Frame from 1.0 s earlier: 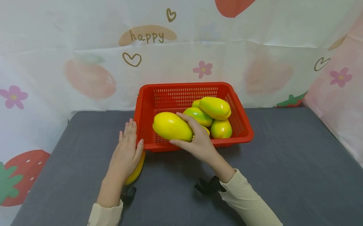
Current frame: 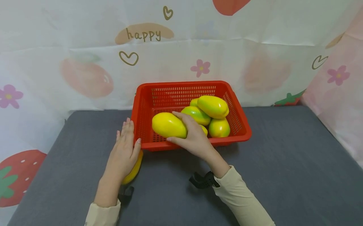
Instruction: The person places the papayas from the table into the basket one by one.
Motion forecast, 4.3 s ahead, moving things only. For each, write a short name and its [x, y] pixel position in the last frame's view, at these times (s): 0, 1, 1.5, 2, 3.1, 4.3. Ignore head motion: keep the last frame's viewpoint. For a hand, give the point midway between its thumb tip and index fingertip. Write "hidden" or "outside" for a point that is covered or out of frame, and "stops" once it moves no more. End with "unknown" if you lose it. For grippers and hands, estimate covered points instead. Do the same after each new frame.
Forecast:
yellow papaya: [169, 126] [168, 112] stops
yellow papaya with green stripe: [133, 168] [133, 168] [133, 168] [133, 168] [133, 168] [140, 174]
right hand: [169, 124] [169, 128] [162, 142] [152, 164] [135, 166] [144, 169]

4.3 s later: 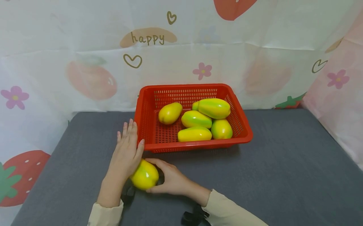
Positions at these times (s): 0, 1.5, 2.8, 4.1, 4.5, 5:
yellow papaya with green stripe: [143, 174] [170, 175] [169, 171] [170, 141] [170, 135] [165, 128]
right hand: [146, 169] [173, 172] [173, 168] [173, 143] [174, 138] [168, 129]

